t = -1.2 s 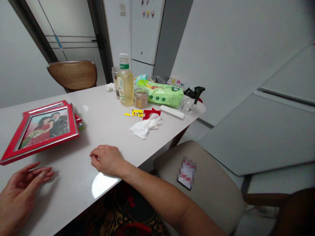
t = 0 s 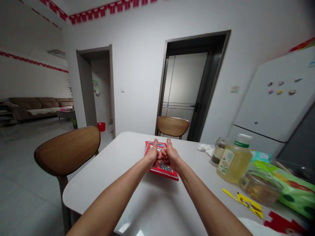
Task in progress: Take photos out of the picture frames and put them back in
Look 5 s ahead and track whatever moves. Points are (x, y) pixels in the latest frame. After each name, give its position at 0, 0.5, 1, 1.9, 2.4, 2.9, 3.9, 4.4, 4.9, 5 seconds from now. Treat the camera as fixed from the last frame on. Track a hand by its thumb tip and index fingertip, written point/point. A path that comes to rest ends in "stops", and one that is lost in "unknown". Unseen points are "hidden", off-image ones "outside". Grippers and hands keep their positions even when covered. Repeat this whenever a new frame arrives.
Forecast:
red picture frame: (164, 167) (161, 160) (156, 154) (162, 200) (162, 208) (160, 207) (157, 203) stops
brown backing board with stand: hidden hidden hidden (159, 193) (156, 200) (155, 199) (151, 194) (152, 197) stops
photo of couple with red dress: (165, 167) (161, 158) (157, 153) hidden hidden hidden hidden hidden hidden hidden
left hand: (154, 139)/(161, 157) (158, 176)/(161, 160) (153, 162)/(158, 156) (140, 201)/(137, 186) (140, 225)/(142, 198) (140, 211)/(141, 192) (142, 208)/(145, 195) (140, 208)/(143, 192) stops
right hand: (168, 139)/(165, 153) (180, 158)/(177, 166) unknown

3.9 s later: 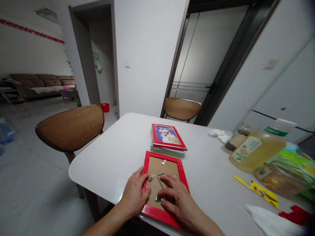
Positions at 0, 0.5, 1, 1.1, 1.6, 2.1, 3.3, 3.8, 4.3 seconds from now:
red picture frame: (164, 185) (164, 185) (164, 185) (164, 185) (164, 186) (164, 184) (173, 185) (169, 182) (173, 185)
brown backing board with stand: (163, 182) (163, 183) (163, 182) (163, 183) (163, 183) (162, 181) (118, 167) (115, 167) (115, 167)
photo of couple with red dress: hidden hidden hidden hidden hidden hidden (172, 184) (166, 174) (145, 169)
left hand: (148, 188)/(151, 176) (146, 188)/(149, 173) (145, 188)/(149, 173) (145, 188)/(149, 173) (146, 187)/(149, 173) (149, 186)/(148, 171) (108, 163)/(107, 156) (192, 216)/(194, 185) (130, 174)/(132, 157)
right hand: (163, 200)/(157, 194) (152, 172)/(155, 171) (166, 166)/(164, 163) (172, 171)/(169, 169) (167, 179)/(168, 177) (167, 182)/(168, 177) (189, 179)/(190, 167) (185, 169)/(189, 159) (189, 176)/(191, 167)

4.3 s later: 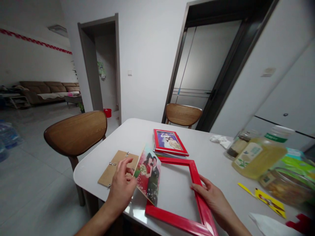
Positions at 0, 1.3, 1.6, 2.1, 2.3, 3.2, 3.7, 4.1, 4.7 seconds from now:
brown backing board with stand: (116, 168) (116, 168) (116, 168) (116, 168) (116, 168) (116, 168) (121, 171) (136, 180) (174, 187)
photo of couple with red dress: (148, 174) (152, 161) (169, 178) (179, 195) (181, 193) (175, 193) (175, 191) (175, 191) hidden
left hand: (134, 178)/(136, 161) (141, 176)/(146, 164) (160, 187)/(157, 173) (163, 223)/(167, 197) (164, 225)/(168, 200) (152, 220)/(158, 200) (111, 207)/(116, 185) (129, 205)/(133, 185) (172, 223)/(169, 199)
right hand: (191, 182)/(193, 173) (175, 186)/(169, 183) (182, 179)/(178, 174) (190, 180)/(184, 175) (190, 178)/(183, 172) (182, 181)/(185, 177) (120, 190)/(124, 177) (150, 199)/(145, 182) (188, 211)/(183, 197)

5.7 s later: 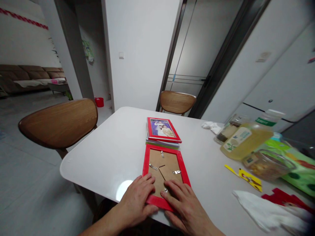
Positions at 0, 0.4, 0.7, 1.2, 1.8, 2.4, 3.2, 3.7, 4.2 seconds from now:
red picture frame: (166, 176) (167, 176) (166, 177) (166, 176) (166, 177) (165, 177) (166, 174) (111, 160) (112, 154)
left hand: (158, 213)/(156, 194) (158, 211)/(156, 195) (158, 210)/(155, 193) (155, 212)/(155, 198) (154, 212)/(154, 199) (153, 211)/(153, 198) (159, 210)/(156, 186) (104, 169)/(96, 150) (95, 162)/(93, 155)
right hand: (169, 210)/(161, 194) (177, 178)/(177, 171) (177, 177)/(176, 172) (155, 170)/(150, 164) (163, 154)/(163, 155) (161, 149)/(163, 151) (178, 160)/(173, 151) (114, 186)/(116, 164) (120, 179)/(119, 162)

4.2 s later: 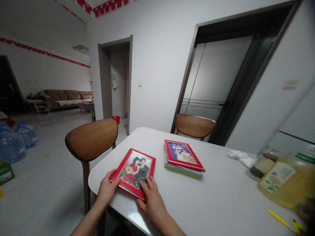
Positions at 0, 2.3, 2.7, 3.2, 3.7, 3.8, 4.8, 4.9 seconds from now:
red picture frame: (135, 172) (249, 220) stops
photo of couple with red dress: (136, 170) (250, 220) stops
red picture frame: (183, 154) (181, 152) (166, 151) (175, 146) (182, 191) (179, 196) (171, 201) (170, 202)
brown backing board with stand: hidden hidden hidden hidden (181, 186) (178, 190) (170, 199) (170, 200)
purple wedding photo: (183, 153) (181, 151) (166, 150) (175, 145) hidden hidden hidden hidden
left hand: (120, 177)/(117, 170) (174, 161)/(168, 153) (157, 159)/(153, 153) (164, 160)/(160, 154) (166, 174)/(171, 167) (162, 180)/(167, 172) (151, 192)/(152, 177) (151, 193)/(152, 177)
right hand: (141, 201)/(140, 182) (192, 160)/(193, 162) (179, 160)/(180, 161) (191, 153)/(196, 149) (177, 218)/(170, 198) (171, 223)/(163, 203) (182, 215)/(176, 208) (187, 219)/(183, 219)

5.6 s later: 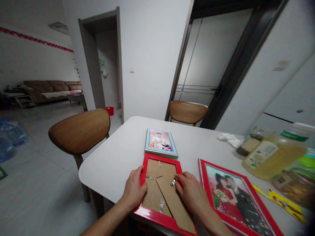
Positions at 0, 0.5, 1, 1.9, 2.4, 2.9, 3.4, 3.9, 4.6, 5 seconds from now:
red picture frame: (162, 189) (163, 188) (163, 186) (162, 187) (162, 189) (164, 200) (164, 190) (173, 189) (167, 189) (169, 190)
brown backing board with stand: (162, 187) (162, 186) (161, 183) (159, 185) (160, 188) (152, 185) (120, 175) (115, 179) stops
purple wedding photo: hidden hidden hidden hidden hidden hidden hidden hidden (143, 173) (142, 180)
left hand: (144, 182)/(145, 166) (143, 182)/(144, 166) (143, 182)/(144, 166) (143, 181)/(144, 166) (146, 179)/(143, 166) (144, 173)/(146, 172) (112, 166)/(112, 167) (164, 205)/(162, 179) (132, 179)/(131, 160) (130, 183)/(127, 172)
right hand: (176, 180)/(173, 178) (150, 171)/(149, 174) (164, 210)/(158, 210) (162, 178)/(162, 174) (167, 191)/(165, 180) (158, 185)/(157, 175) (183, 186)/(183, 172) (188, 176)/(190, 166) (186, 180)/(186, 167) (187, 186)/(185, 176)

